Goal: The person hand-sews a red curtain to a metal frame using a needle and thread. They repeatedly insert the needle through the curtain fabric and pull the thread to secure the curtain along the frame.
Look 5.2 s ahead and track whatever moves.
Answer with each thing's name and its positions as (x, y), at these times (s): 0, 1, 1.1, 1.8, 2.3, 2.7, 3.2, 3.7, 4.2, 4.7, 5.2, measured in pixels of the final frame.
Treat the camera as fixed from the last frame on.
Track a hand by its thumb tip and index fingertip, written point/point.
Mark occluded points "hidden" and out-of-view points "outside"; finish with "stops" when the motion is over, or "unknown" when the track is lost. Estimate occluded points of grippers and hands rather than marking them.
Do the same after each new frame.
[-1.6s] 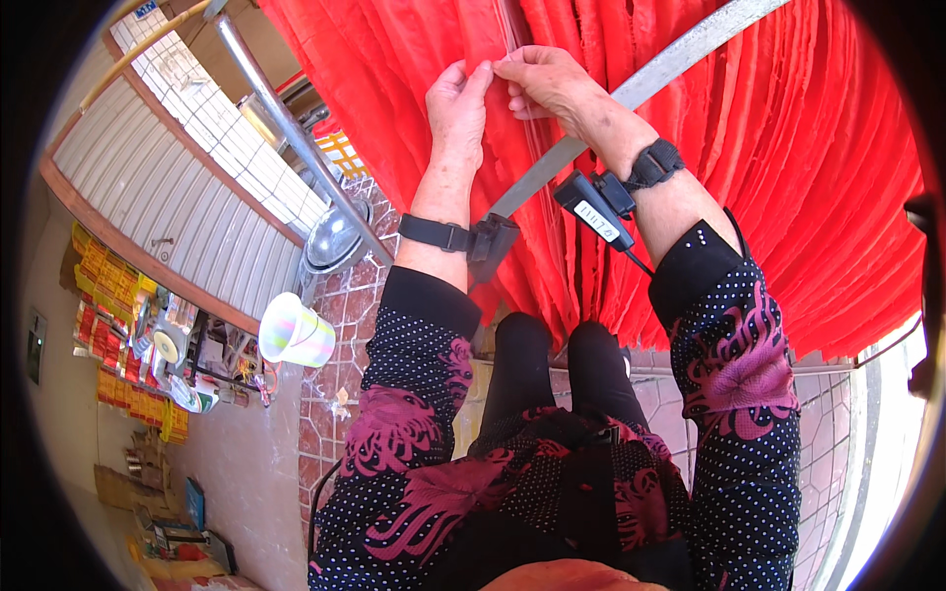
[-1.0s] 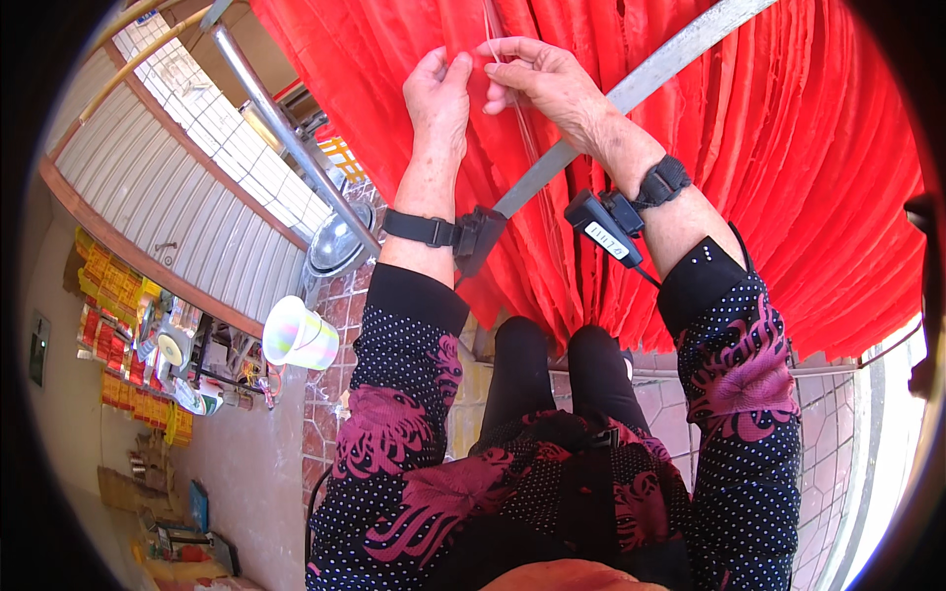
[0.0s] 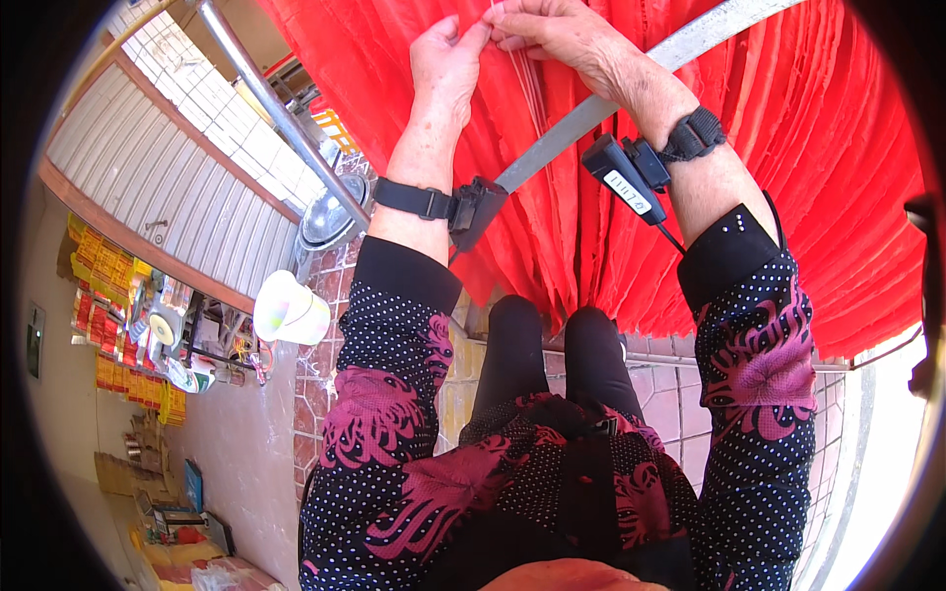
left hand: (485, 21)/(481, 18) (517, 75)/(513, 67) (516, 75)/(512, 67) (496, 59)/(492, 50) (484, 59)/(488, 55) (492, 63)/(497, 58) (515, 66)/(520, 61) (520, 65)/(523, 55) (508, 63)/(514, 47) (509, 45)/(513, 41) (484, 47)/(489, 43)
right hand: (488, 19)/(482, 23) (534, 31)/(534, 29) (533, 31)/(534, 29) (515, 34)/(519, 39) (511, 27)/(520, 34) (510, 22)/(514, 28) (517, 12)/(524, 14) (517, 20)/(523, 17) (516, 30)/(524, 24) (529, 29)/(530, 23) (521, 29)/(525, 27)

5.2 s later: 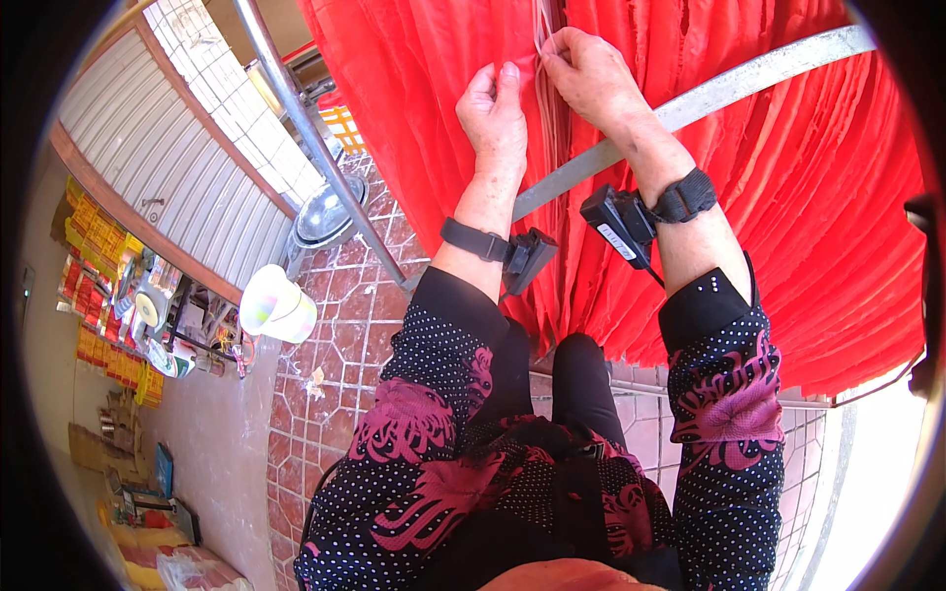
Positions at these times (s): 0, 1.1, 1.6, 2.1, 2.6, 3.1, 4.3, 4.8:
red pleated curtain sheets: (547, 126) (549, 130) (548, 130) (557, 140) (563, 135) (556, 147) (554, 157) (546, 159)
left hand: (512, 65)/(516, 62) (521, 45)/(524, 51) (520, 38)/(514, 30) (525, 183)/(519, 170) (578, 219)/(576, 194) (554, 220)/(536, 199) (532, 199)/(531, 197) (526, 199)/(526, 200)
right hand: (549, 53)/(553, 50) (529, 58)/(532, 60) (523, 67)/(529, 69) (534, 66)/(535, 72) (542, 67)/(545, 72) (535, 81)/(543, 87) (523, 102)/(530, 100) (523, 118)/(531, 115)

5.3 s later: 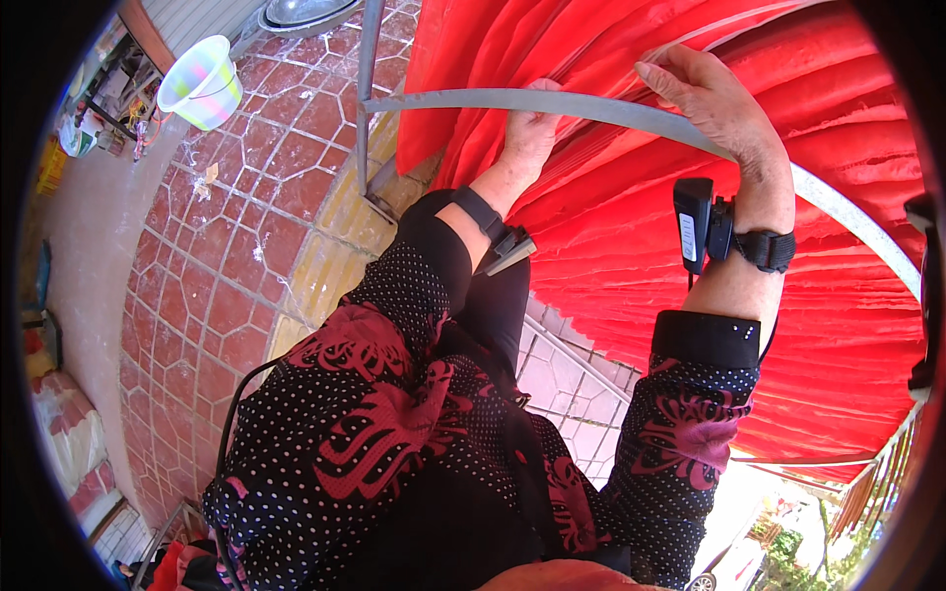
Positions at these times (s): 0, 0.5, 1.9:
red pleated curtain sheets: (613, 83) (591, 81) (571, 140)
left hand: (566, 98)/(563, 91) (562, 105)/(571, 95) (579, 115)/(589, 85)
right hand: (638, 64)/(646, 66) (624, 65)/(627, 72) (602, 128)/(623, 109)

